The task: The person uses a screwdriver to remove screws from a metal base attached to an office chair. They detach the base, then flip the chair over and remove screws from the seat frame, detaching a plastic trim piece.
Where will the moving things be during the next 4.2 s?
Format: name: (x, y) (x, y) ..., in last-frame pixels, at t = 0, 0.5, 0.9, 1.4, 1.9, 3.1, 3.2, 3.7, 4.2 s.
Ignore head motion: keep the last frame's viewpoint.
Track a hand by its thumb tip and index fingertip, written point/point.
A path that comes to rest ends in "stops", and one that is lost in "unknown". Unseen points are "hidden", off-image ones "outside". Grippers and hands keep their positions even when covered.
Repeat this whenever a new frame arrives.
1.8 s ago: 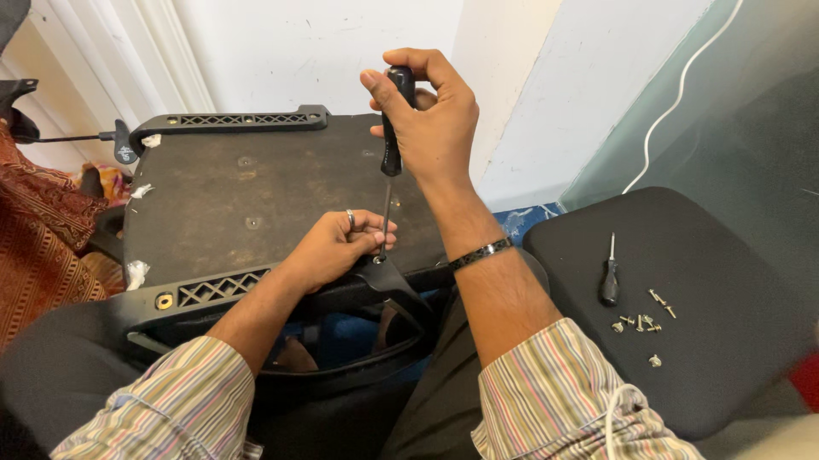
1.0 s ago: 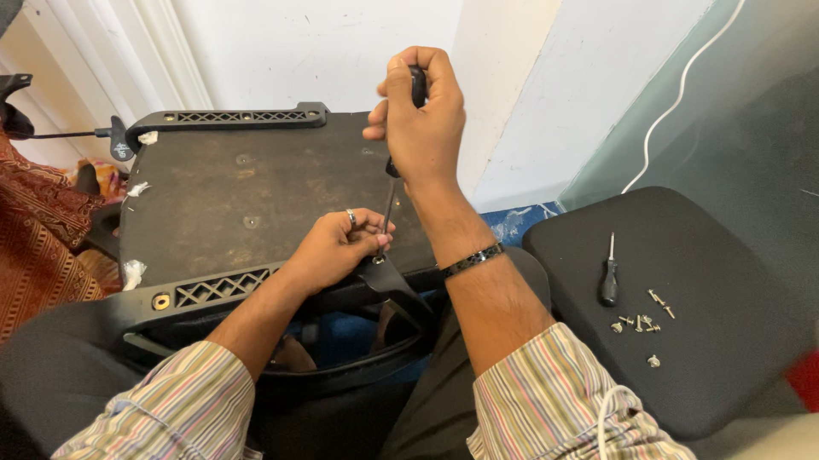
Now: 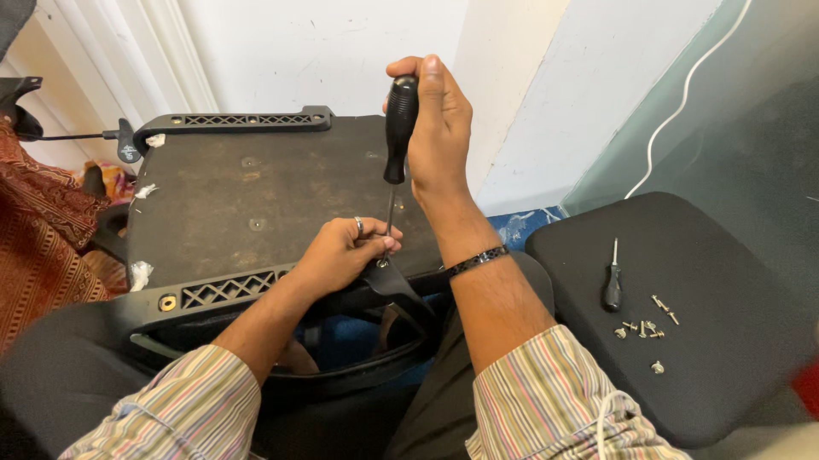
left hand: (390, 242)/(397, 235) (394, 241)/(392, 230) (381, 220)/(390, 215) (382, 232)/(388, 217) (386, 239)/(393, 227) stops
right hand: (426, 65)/(388, 73) (420, 74)/(398, 65) (409, 77)/(394, 65) (415, 69)/(393, 66) (406, 71)/(389, 65) (385, 80)/(387, 69) (381, 83)/(386, 70) (404, 72)/(392, 55) (406, 77)/(397, 62)

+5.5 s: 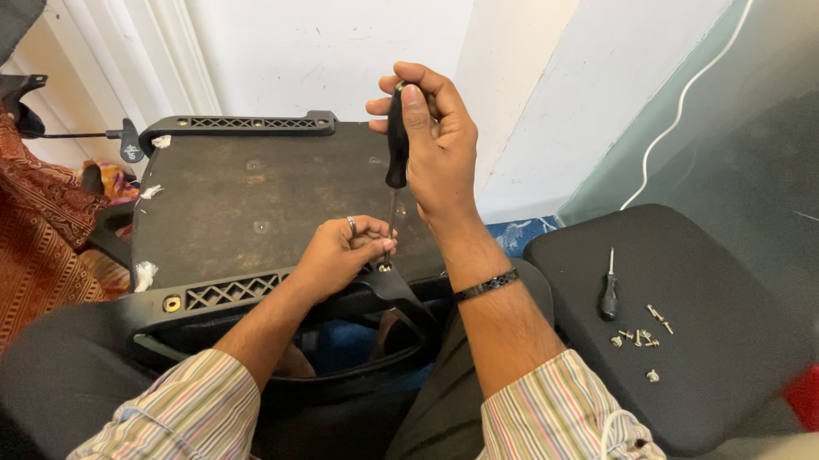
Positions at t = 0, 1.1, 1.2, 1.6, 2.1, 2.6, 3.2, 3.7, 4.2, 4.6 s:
right hand: (408, 92)/(394, 71) (407, 96)/(390, 78) (405, 96)/(390, 80) (388, 100)/(391, 81) (395, 97)/(379, 84) (385, 104)/(387, 75) (385, 104)/(389, 73) (387, 101)/(382, 68) (393, 95)/(385, 67) (382, 101)/(377, 69)

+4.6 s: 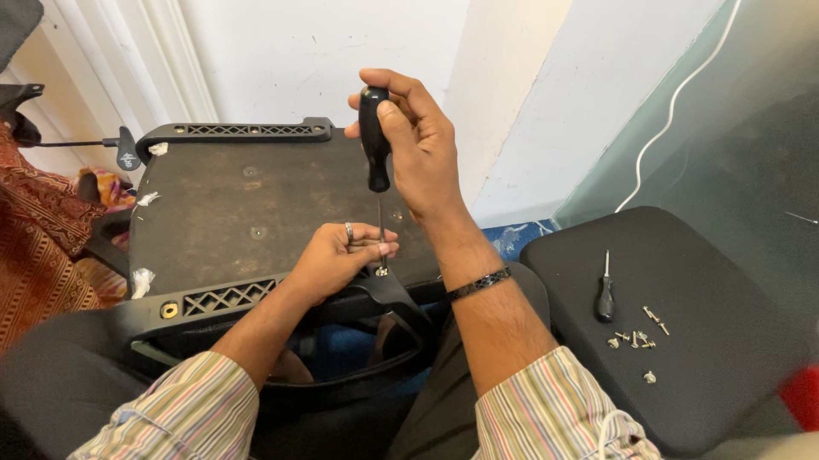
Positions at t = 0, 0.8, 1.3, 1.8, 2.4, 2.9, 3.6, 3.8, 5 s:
large black-handled screwdriver: (379, 175) (386, 174) (391, 174) (391, 176) (398, 181) (406, 180) (403, 180) (403, 177) (312, 152)
left hand: (387, 247)/(392, 236) (386, 251)/(389, 241) (391, 255)/(386, 250) (388, 249)/(396, 235) (395, 256)/(396, 250) (390, 255)/(397, 246) (387, 250)/(396, 244) (387, 254)/(397, 242) (347, 213)/(353, 208)
right hand: (372, 110)/(366, 79) (389, 109)/(379, 77) (389, 106)/(389, 78) (381, 109)/(390, 79) (390, 115)/(403, 86) (420, 116)/(416, 92) (409, 110)/(412, 84) (417, 109)/(413, 82) (371, 271)/(395, 268)

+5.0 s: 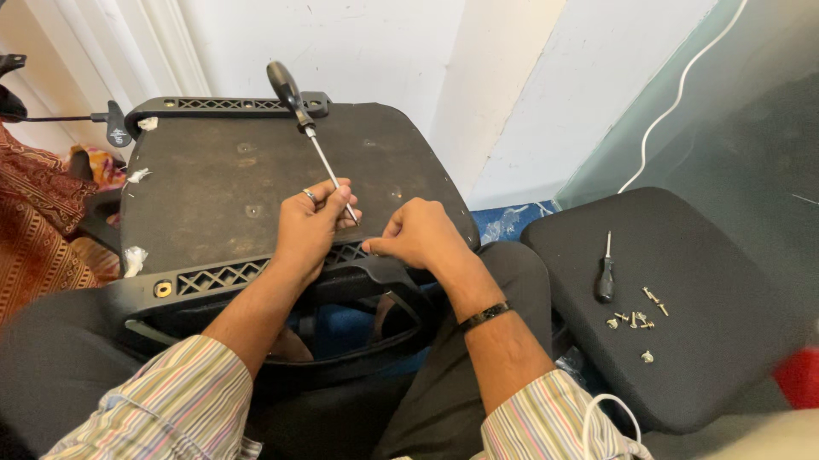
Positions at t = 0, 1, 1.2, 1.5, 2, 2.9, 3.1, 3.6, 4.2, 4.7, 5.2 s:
large black-handled screwdriver: (306, 124) (290, 137) (291, 135) (291, 136) (294, 134) (295, 135) (297, 135) (311, 136) (332, 133) (327, 134) (261, 112)
small silver screw: (374, 252) (382, 250) (383, 250) (383, 248) (383, 245) hidden hidden (452, 203) (560, 272) (624, 314) (624, 314)
left hand: (344, 190)/(350, 184) (339, 188)/(346, 184) (339, 188)/(345, 184) (339, 188)/(344, 185) (340, 190)/(345, 184) (340, 190)/(345, 184) (340, 189)/(347, 184) (346, 195)/(351, 191) (357, 202)/(361, 198) (349, 199)/(358, 194) (243, 172)/(241, 182)
right hand: (370, 250)/(394, 246) (386, 248)/(374, 249) (380, 252)/(373, 244) (377, 246)/(378, 242) (376, 247)/(371, 239) (381, 242)/(375, 240) (377, 243)/(367, 245) (445, 208)/(446, 197) (613, 292)/(616, 289) (510, 204)/(507, 197) (333, 292)/(331, 242)

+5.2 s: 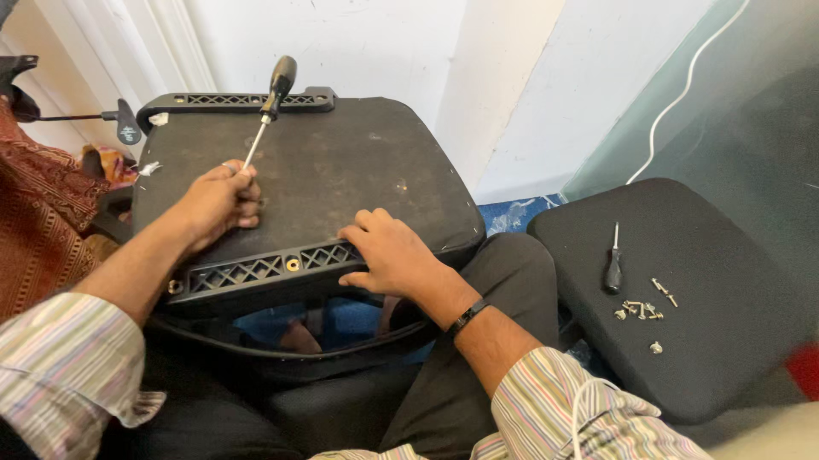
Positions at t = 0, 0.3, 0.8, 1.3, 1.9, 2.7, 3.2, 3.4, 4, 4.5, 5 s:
large black-handled screwdriver: (269, 110) (277, 124) (289, 144) (288, 146) (287, 150) (293, 152) (275, 138) (237, 116) (147, 147) (158, 142) (181, 140)
black plastic loop armrest: (269, 272) (266, 282) (358, 117) (744, 109) (743, 285) (732, 276) (718, 275) stops
black office chair seat: (305, 183) (305, 183) (305, 183) (305, 183) (305, 183) (305, 183) (305, 183) (333, 191) (286, 230) (290, 214) (271, 204)
left hand: (253, 169)/(250, 178) (236, 160)/(233, 190) (235, 191)/(249, 195) (245, 187)/(233, 207) (243, 195)/(229, 214) (254, 207)/(244, 225) (245, 195)/(242, 225) (222, 186)/(229, 215) (145, 202)/(169, 215) (154, 199)/(171, 210) (194, 207)/(208, 213)
right hand: (341, 284)/(339, 235) (358, 286)/(352, 255) (447, 222)/(429, 194) (603, 165)/(615, 169) (702, 242)/(680, 235) (681, 257)/(659, 263) (592, 149)/(583, 149) (470, 168)/(477, 181) (418, 327)/(454, 311) (412, 221)/(448, 217) (341, 306)/(394, 318)

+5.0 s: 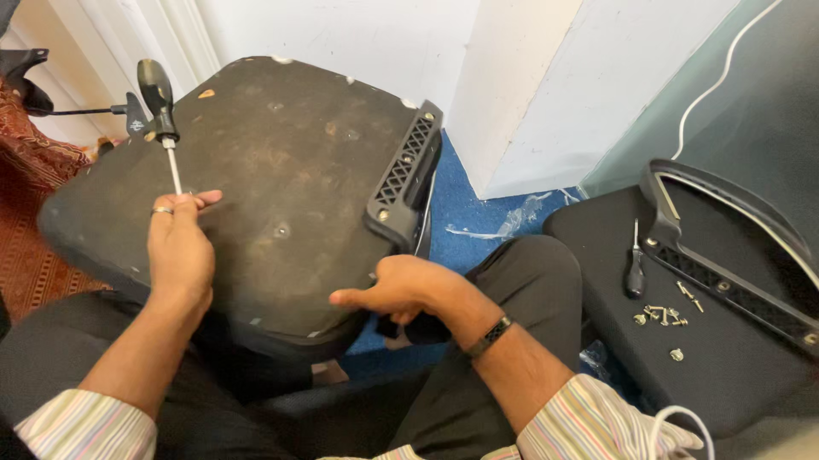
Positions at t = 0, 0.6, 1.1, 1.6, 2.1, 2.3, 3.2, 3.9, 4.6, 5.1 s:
large black-handled screwdriver: (166, 130) (291, 128) (275, 136) (283, 145) (274, 160) (271, 153) (280, 144) (278, 152) (285, 153) (288, 155)
black office chair seat: (256, 198) (285, 173) stops
left hand: (182, 200)/(197, 206) (305, 217)/(316, 222) (299, 212)/(314, 206) (306, 218)/(316, 211) (289, 191)/(299, 171) (287, 171)/(294, 150) (288, 163)/(286, 136) (290, 171)/(280, 149) (296, 173)/(280, 152) (305, 175)/(298, 156)
right hand: (334, 303)/(391, 314) (295, 106)/(321, 39) (246, 106)/(254, 35) (239, 97)/(239, 21) (221, 103)/(201, 47) (226, 114)/(203, 55) (259, 112)/(250, 53) (250, 121)/(242, 65) (258, 115)/(246, 56) (272, 116)/(245, 60)

